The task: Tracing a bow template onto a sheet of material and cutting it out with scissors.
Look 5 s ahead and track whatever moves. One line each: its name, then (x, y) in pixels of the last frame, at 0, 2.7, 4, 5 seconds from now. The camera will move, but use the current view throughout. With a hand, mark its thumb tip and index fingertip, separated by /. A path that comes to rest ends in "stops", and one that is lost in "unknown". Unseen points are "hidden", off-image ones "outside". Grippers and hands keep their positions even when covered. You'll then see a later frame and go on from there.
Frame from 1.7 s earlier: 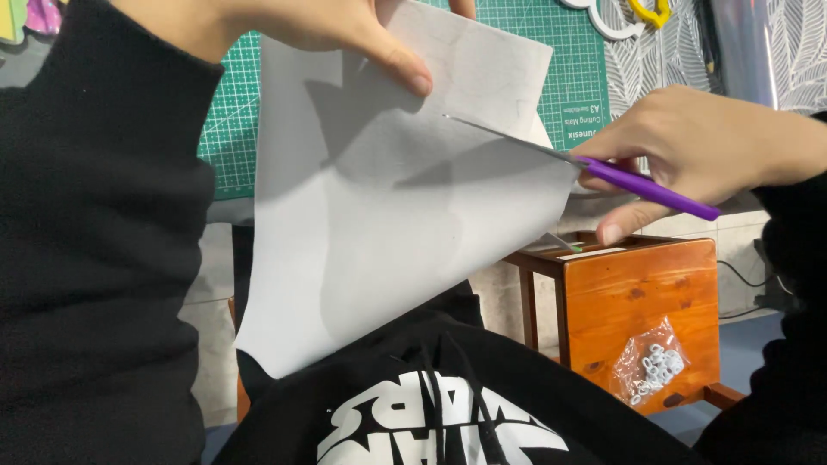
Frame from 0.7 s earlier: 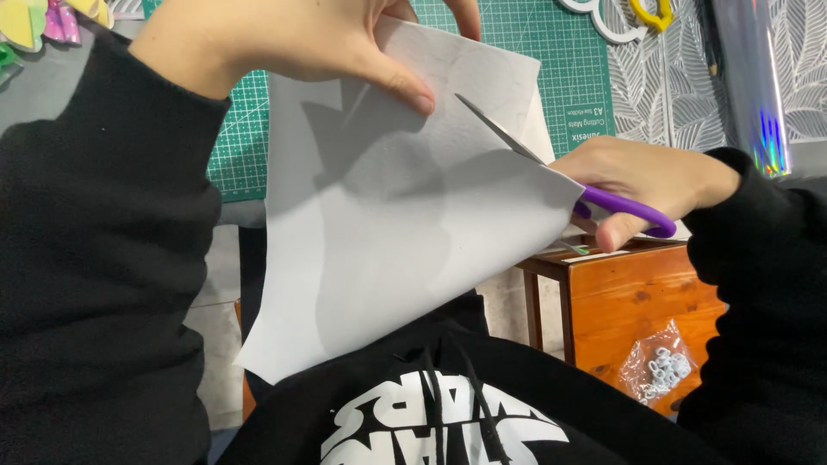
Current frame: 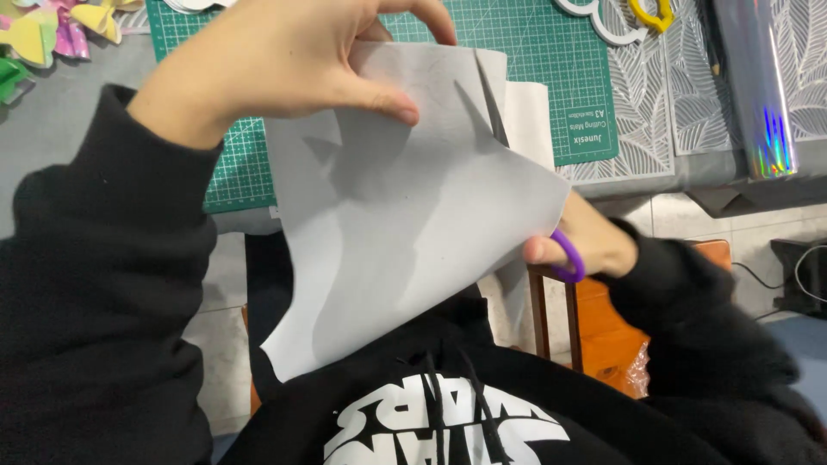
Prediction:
purple-handled scissors: (532, 194) (659, 127) (622, 147) (582, 153)
holographic sheet with white backing: (401, 207) (396, 190) hidden (405, 219)
left hand: (415, 121)/(441, 45) (533, 30)/(537, 15) unknown
right hand: (525, 258)/(484, 187) (694, 219)/(720, 151) (653, 237)/(669, 177) (605, 248)/(578, 171)

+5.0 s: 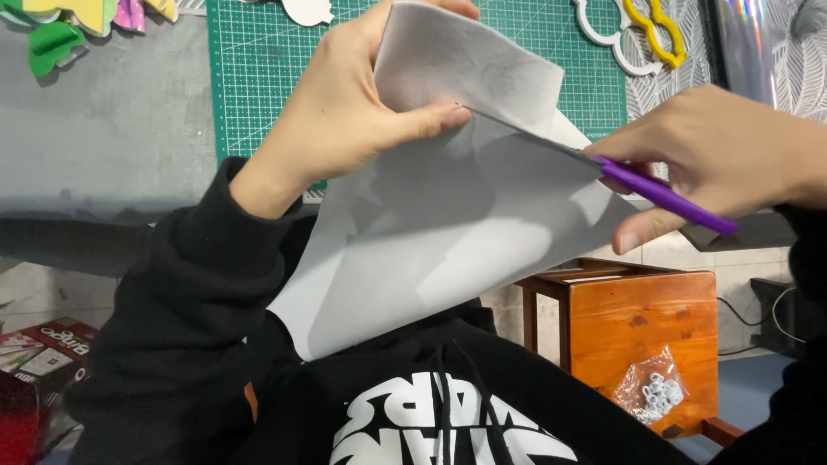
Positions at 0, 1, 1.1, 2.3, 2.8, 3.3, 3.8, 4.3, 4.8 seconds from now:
purple-handled scissors: (602, 164) (565, 180) (563, 179) (664, 240) (650, 126) (539, 235) (513, 261) (550, 310) (434, 248)
holographic sheet with white backing: (439, 213) (452, 234) (453, 234) (474, 231) (475, 222) (275, 200) (318, 235) (322, 239) (296, 247)
left hand: (466, 126)/(471, 30) (489, 155)/(485, 61) (490, 161)/(485, 65) (484, 92)/(491, 109) (554, 97)/(541, 79) (511, 191)/(516, 139) (436, 269)/(436, 260) (441, 266)/(441, 250) (450, 278)/(451, 261)
right hand: (621, 257)/(595, 181) (570, 260)/(551, 191) (569, 261)/(549, 192) (620, 289)/(667, 248) (574, 196)/(629, 172) (487, 261)/(516, 257) (460, 282)/(492, 284) (543, 362)/(565, 309) (419, 272)/(435, 237)

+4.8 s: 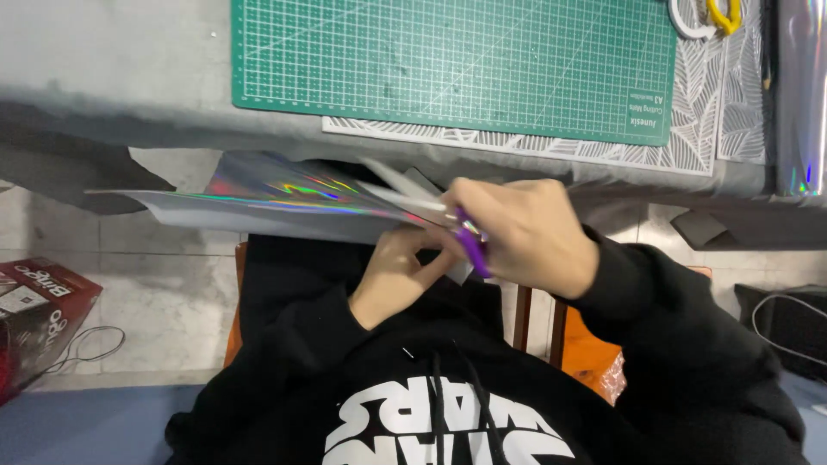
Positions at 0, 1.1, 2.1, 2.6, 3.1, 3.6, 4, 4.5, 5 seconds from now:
purple-handled scissors: (455, 218) (611, 245) (556, 252) (556, 252) (555, 253) (557, 251) (557, 251) (547, 248) (547, 248)
holographic sheet with white backing: (297, 204) (289, 149) (287, 137) (286, 139) (285, 139) (284, 140) stops
left hand: (458, 256)/(461, 239) (494, 178)/(469, 163) (487, 201)/(469, 183) (488, 205)/(468, 186) stops
right hand: (434, 242)/(458, 207) (603, 280)/(608, 259) (577, 316)/(584, 263) (581, 314)/(589, 262) (581, 314)/(582, 267) (576, 312)/(591, 260) (579, 312)/(599, 258) (573, 312)/(585, 259) (573, 311)/(595, 248)

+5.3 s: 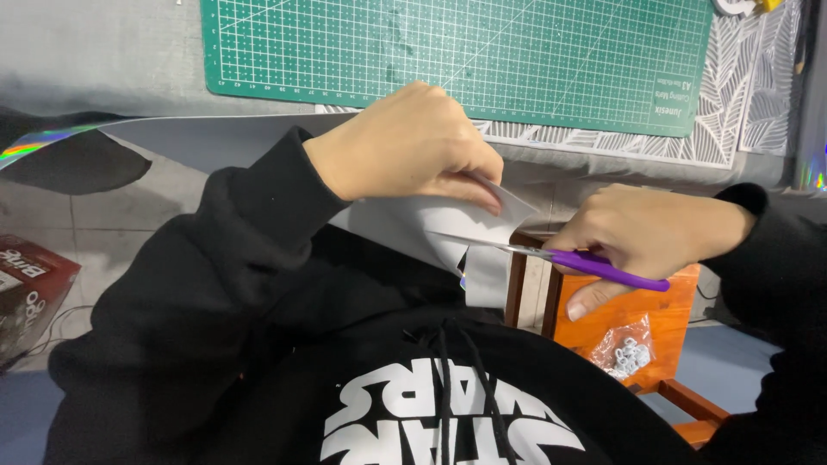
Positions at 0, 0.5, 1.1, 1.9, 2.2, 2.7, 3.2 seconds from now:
purple-handled scissors: (550, 256) (575, 311) (528, 187) (499, 21) (532, 35) outside outside
holographic sheet with white backing: (256, 142) (413, 175) (438, 143) (404, 91) (415, 81) (375, 227) (404, 262)
white cut-off piece with narrow strip: hidden hidden hidden outside outside (568, 81) (583, 57)
left hand: (494, 216)/(472, 192) (479, 122)/(438, 116) (493, 39)/(458, 45) outside outside (258, 144)/(227, 131) (343, 274)/(332, 255)
right hand: (579, 322)/(604, 262) (555, 352)/(573, 304) (484, 242)/(546, 205) (450, 91)/(529, 73) (497, 113)/(547, 60) (557, 54)/outside (596, 48)/outside

